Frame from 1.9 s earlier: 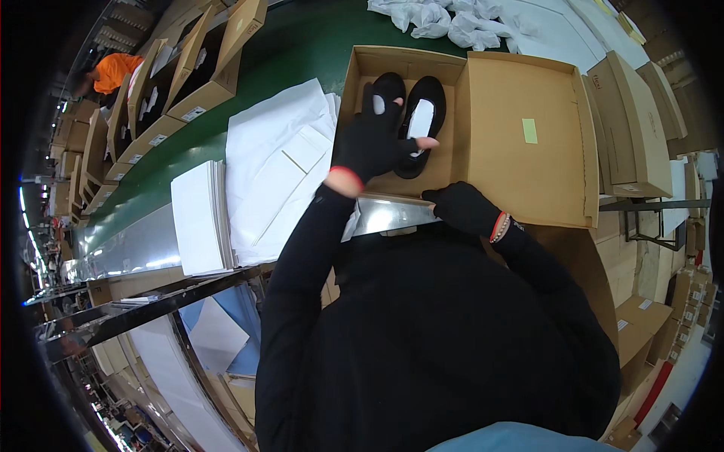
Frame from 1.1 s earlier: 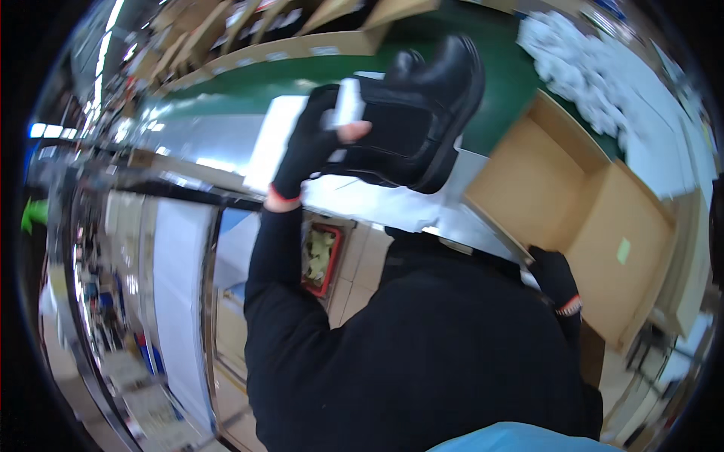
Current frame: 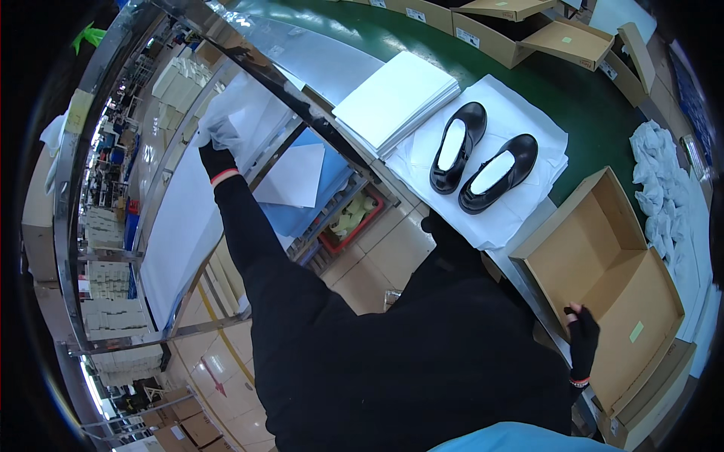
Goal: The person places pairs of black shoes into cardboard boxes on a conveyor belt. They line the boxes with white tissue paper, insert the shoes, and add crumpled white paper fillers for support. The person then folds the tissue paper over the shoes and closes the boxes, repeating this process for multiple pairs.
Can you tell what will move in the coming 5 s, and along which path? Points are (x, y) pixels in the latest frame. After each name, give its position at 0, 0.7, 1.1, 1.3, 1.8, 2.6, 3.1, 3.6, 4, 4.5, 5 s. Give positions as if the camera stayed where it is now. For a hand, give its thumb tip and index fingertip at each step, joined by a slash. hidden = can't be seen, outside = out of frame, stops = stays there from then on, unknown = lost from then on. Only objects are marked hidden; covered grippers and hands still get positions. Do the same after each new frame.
black ankle boot: (458, 147) (458, 147) (458, 147) (458, 147) (458, 147) (458, 147) (458, 147) (458, 147) (458, 147) (458, 147) (426, 114)
long translucent tissue sheet: (232, 141) (568, 190) (611, 228) (623, 251) (619, 260) (629, 283) (638, 285) (637, 299) (630, 301) (606, 299) (639, 325)
left hand: (203, 124)/(210, 114) (559, 170)/(573, 133) (515, 119)/(508, 88) (522, 139)/(523, 116) (542, 220)/(550, 215) (531, 284)/(537, 249) (533, 269)/(543, 243) (535, 269)/(546, 243) (537, 271)/(547, 245) (442, 175)/(435, 135) (370, 72)/(390, 75)
right hand: (574, 316)/(572, 310) (652, 333)/(651, 322) (660, 385)/(665, 379) (662, 393)/(665, 386) unknown

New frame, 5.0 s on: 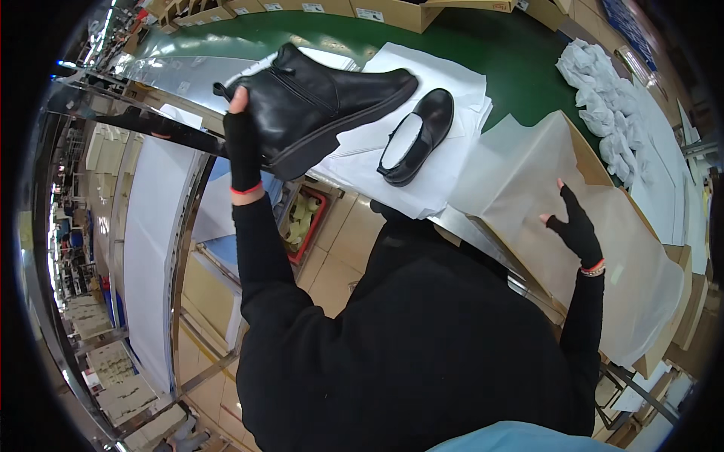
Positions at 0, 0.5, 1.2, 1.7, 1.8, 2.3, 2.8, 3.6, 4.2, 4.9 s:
black ankle boot: (311, 107) (500, 186) (551, 194) (519, 161) (536, 162) hidden hidden hidden hidden hidden
long translucent tissue sheet: (571, 226) (571, 226) (571, 226) (591, 236) (600, 241) (569, 225) (585, 241) stops
white paper divider sheet: hidden hidden hidden hidden hidden hidden (312, 89) (320, 46) (538, 186) (551, 202)
left hand: (243, 88)/(268, 81) (488, 115)/(496, 133) (490, 218)/(507, 187) (468, 168)/(471, 154) (516, 176)/(526, 168) (528, 262)/(556, 217) (392, 106)/(388, 100) (290, 77)/(289, 74) (529, 131)/(531, 117) (544, 169)/(546, 146)
right hand: (545, 216)/(560, 178) (543, 196)/(526, 178) (575, 192)/(562, 181) (534, 167)/(517, 163) (528, 176)/(523, 178) (583, 189)/(606, 170) (556, 244)/(570, 217) (571, 248)/(588, 225) (566, 278)/(593, 260) (582, 264)/(613, 253)

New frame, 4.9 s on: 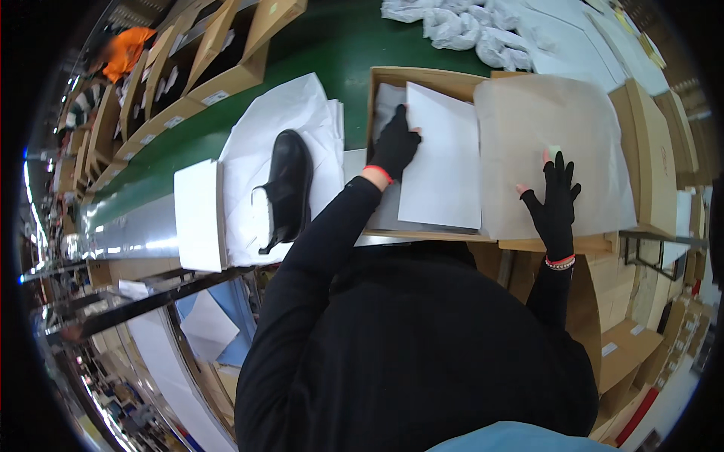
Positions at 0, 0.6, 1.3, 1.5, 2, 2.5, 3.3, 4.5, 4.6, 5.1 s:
brown cardboard shoe box: (481, 156) (481, 156) (481, 156) (481, 156) (481, 156) (481, 156) (481, 156) (502, 149) (514, 151) (480, 157)
black ankle boot: (285, 190) (279, 192) (459, 179) (461, 180) (471, 183) (466, 186) hidden hidden hidden hidden
long translucent tissue sheet: (526, 156) (526, 156) (526, 156) (526, 156) (527, 165) (548, 164) (420, 162) (421, 164) (421, 164) hidden
white paper divider sheet: (441, 158) (442, 122) (442, 122) (442, 122) (442, 122) (442, 122) hidden hidden hidden hidden
left hand: (418, 129)/(406, 106) (277, 199)/(268, 166) (452, 179)/(439, 147) (455, 180)/(444, 152) (449, 188)/(443, 164) (418, 214)/(422, 181) (377, 218)/(384, 209) (388, 211)/(388, 188) (396, 212)/(395, 187) (369, 105)/(377, 101)
right hand: (518, 191)/(546, 157) (528, 198)/(553, 165) (523, 202)/(543, 175) (545, 191)/(559, 178) (542, 191)/(555, 190) (569, 197)/(576, 187) (439, 237)/(434, 204) (592, 183)/(605, 181) (603, 182)/(616, 180) (472, 243)/(486, 196)

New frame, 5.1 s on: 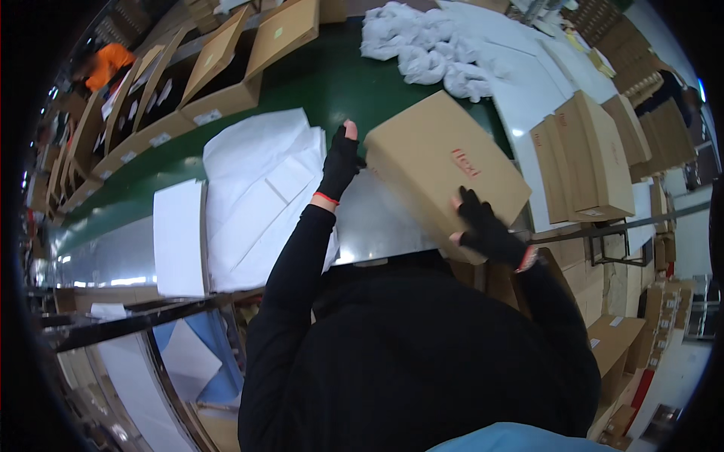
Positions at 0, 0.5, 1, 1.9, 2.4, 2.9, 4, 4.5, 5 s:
brown cardboard shoe box: (447, 169) (454, 205) (560, 127) (620, 146) stops
brown cardboard shoe box: (255, 68) (255, 68) (255, 68) (255, 68) (255, 68) (312, 57) (430, 131) (438, 141) (438, 141)
left hand: (351, 128)/(354, 127) (386, 228)/(380, 218) (477, 157)/(456, 90) (279, 215)/(256, 198) (266, 233)/(240, 219) (265, 233)/(241, 217) (265, 223)/(243, 213) (248, 250)/(233, 213) (264, 232)/(240, 215)
right hand: (453, 242)/(458, 199) (513, 247)/(496, 241) (600, 248)/(593, 211) (626, 123)/(659, 137) (341, 30)/(338, 26) (411, 31)/(416, 19) (463, 164)/(453, 148) (384, 216)/(364, 203) (309, 223)/(302, 216)

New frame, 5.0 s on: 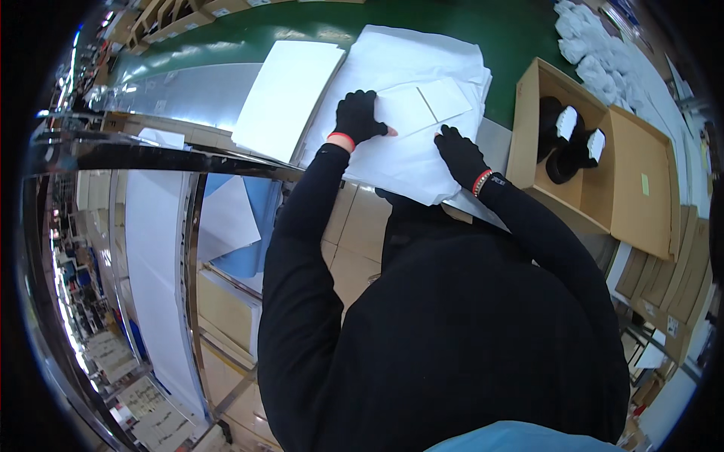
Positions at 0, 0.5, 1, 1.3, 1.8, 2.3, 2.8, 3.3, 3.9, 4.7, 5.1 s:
brown cardboard shoe box: (594, 158) (594, 158) (594, 158) (594, 158) (585, 199) (574, 210) (574, 205) (575, 205) (596, 191) (577, 190) (589, 199)
black ankle boot: (553, 127) (553, 127) (553, 127) (553, 127) (553, 127) (568, 160) (590, 131) (433, 53) (373, 106) stops
black ankle boot: (577, 154) (577, 154) (577, 154) (577, 154) (577, 154) (577, 154) (577, 163) (446, 96) (426, 114) stops
banded bundle of white cards: (407, 111) (399, 90) (414, 96) (398, 103) (424, 94) (424, 94) (424, 94) hidden hidden hidden hidden
long translucent tissue sheet: hidden hidden hidden hidden hidden hidden hidden hidden (159, 252) (164, 273) (143, 234)
left hand: (392, 130)/(374, 100) (389, 82)/(371, 74) (401, 92)/(383, 77) (386, 110)/(366, 94) (456, 110)/(442, 75) (566, 159)/(575, 135) (560, 147)/(551, 125) (411, 107)/(391, 77) (199, 166)/(210, 166) (162, 176)/(159, 181) (123, 230)/(122, 217)
right hand: (444, 148)/(441, 138) (448, 151)/(441, 142) (437, 185)/(432, 178) (497, 201)/(498, 171) (506, 225)/(502, 213) (491, 219)/(484, 207) (494, 222)/(490, 215) (504, 226)/(502, 213) (572, 200)/(574, 176) (515, 238)/(513, 221) (537, 209)/(527, 194)

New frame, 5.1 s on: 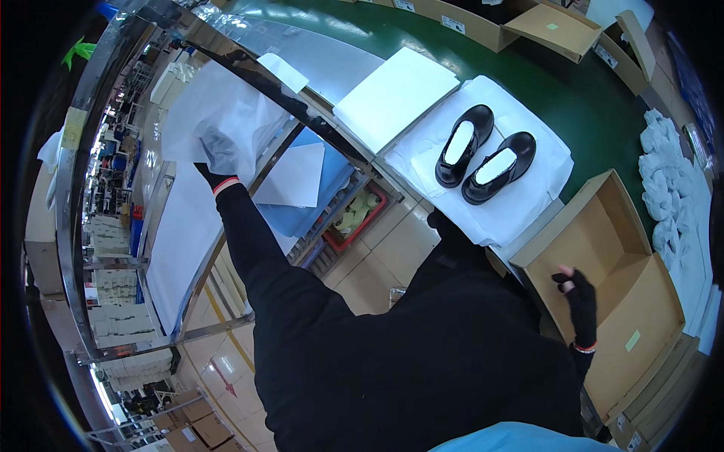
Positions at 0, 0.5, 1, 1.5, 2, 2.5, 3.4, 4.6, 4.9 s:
black ankle boot: (464, 145) (464, 145) (464, 145) (464, 145) (464, 145) (464, 145) (464, 145) (562, 240) (621, 281)
long translucent tissue sheet: (215, 147) (354, 149) (572, 216) (579, 262) (589, 274) (614, 287) (604, 286) (633, 308) (633, 308)
left hand: (198, 134)/(202, 122) (563, 301)/(569, 297) (525, 142)/(535, 110) (551, 169)/(566, 131) (532, 265)/(543, 239) (549, 261)/(563, 232) (536, 267)/(551, 232) (567, 168)/(570, 188) (568, 256)/(573, 232)
right hand: (566, 283)/(562, 267) (600, 266)/(611, 245) (661, 390)/(668, 386) unknown

